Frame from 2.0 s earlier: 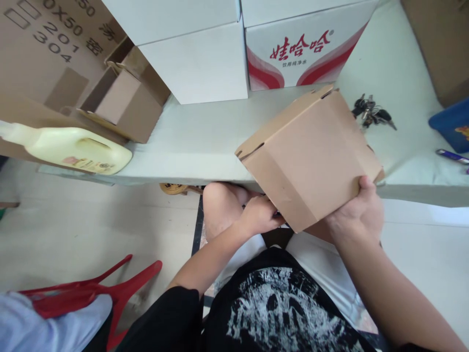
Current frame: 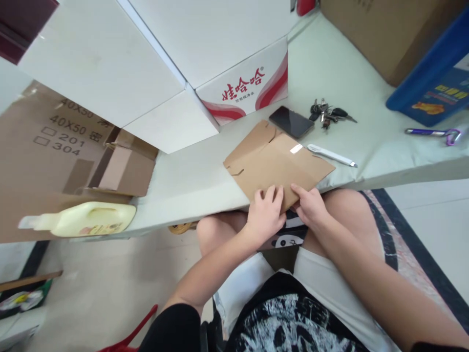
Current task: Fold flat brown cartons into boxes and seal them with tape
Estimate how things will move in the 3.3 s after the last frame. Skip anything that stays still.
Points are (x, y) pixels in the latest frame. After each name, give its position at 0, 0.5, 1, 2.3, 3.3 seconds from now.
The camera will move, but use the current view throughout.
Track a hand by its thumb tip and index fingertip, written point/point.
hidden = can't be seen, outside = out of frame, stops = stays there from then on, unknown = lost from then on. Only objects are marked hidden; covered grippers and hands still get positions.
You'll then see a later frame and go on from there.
brown cardboard carton: (277, 164) (396, 51) outside (306, 35) hidden
left hand: (282, 212)/(281, 188) (307, 170)/(298, 149) (297, 77)/(306, 61) (257, 130)/(264, 126) (131, 185)/(113, 184)
right hand: (288, 184)/(296, 182) (348, 141)/(349, 142) (307, 62)/(306, 37) (273, 128)/(271, 109) (191, 207)/(186, 202)

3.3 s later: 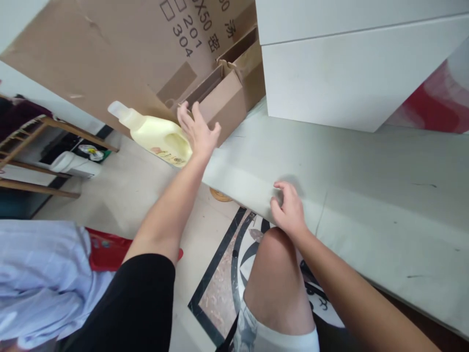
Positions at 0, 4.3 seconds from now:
brown cardboard carton: (218, 106) outside
left hand: (221, 125)/(206, 112) outside

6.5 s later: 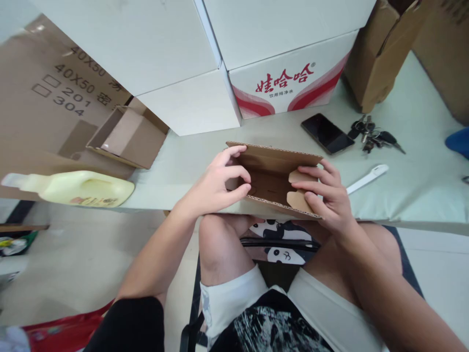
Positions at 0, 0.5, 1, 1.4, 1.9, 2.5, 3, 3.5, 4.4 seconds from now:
brown cardboard carton: (277, 182) (275, 180) (277, 178) (273, 182) (273, 183) (276, 195) (288, 180) (277, 177) (278, 180)
left hand: (247, 186)/(247, 190) (243, 179)/(244, 179) (255, 178)/(233, 139) (250, 178)/(235, 145) (245, 168)/(242, 161) unknown
right hand: (305, 191)/(291, 189) (303, 193)/(292, 185) (321, 204)/(338, 161) (305, 196)/(301, 182) (287, 218)/(294, 193) (325, 185)/(317, 157) (305, 211)/(327, 151) (305, 185)/(311, 154) (303, 175)/(293, 154)

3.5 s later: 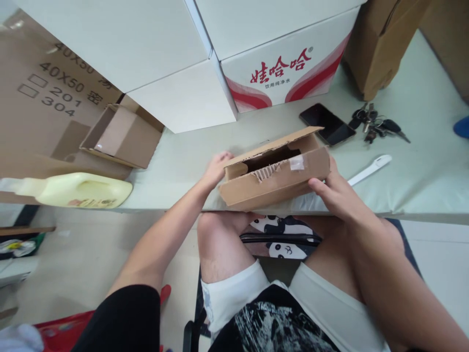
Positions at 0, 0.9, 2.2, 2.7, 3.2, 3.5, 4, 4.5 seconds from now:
brown cardboard carton: (274, 172) (274, 175) (283, 164) (286, 163) (284, 164) (283, 164) (284, 167) (280, 170)
white utility knife: (369, 170) (369, 170) (369, 170) (369, 170) (369, 170) (369, 170) (369, 170) (352, 185)
left hand: (234, 149)/(235, 157) (253, 185)/(265, 169) (286, 181)/(298, 156) (286, 178)/(291, 149) (285, 176)/(292, 158) (287, 177)/(294, 150) (287, 175)/(297, 152) (281, 176)/(294, 155)
right hand: (302, 179)/(309, 147) (300, 169)/(289, 147) (304, 170)/(295, 147) (301, 169)/(295, 148) (301, 169)/(295, 148) (302, 168)/(295, 148) (359, 158)/(353, 149) (350, 190)/(352, 183)

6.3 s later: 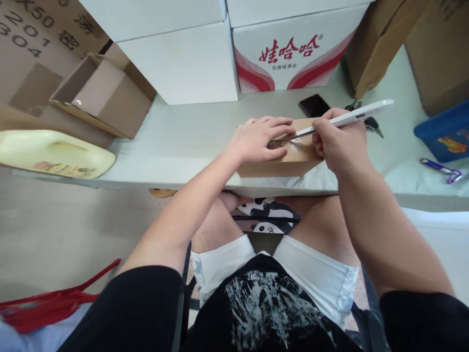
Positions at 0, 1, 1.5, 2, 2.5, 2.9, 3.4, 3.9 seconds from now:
white utility knife: (344, 118) (341, 120) (346, 121) (370, 124) (343, 135) (323, 154) (342, 172) (342, 172)
left hand: (283, 149)/(295, 135) (284, 150)/(297, 139) (284, 150)/(298, 137) (283, 150)/(297, 138) (281, 150)/(296, 130) (281, 150)/(295, 131) (282, 149)/(290, 124) (259, 143)/(262, 122)
right hand: (309, 128)/(318, 130) (306, 129)/(315, 133) (315, 130)/(319, 133) (339, 130)/(347, 131) (335, 147)/(338, 142) (322, 160)/(318, 154) (312, 146)/(305, 135) (312, 145)/(305, 138)

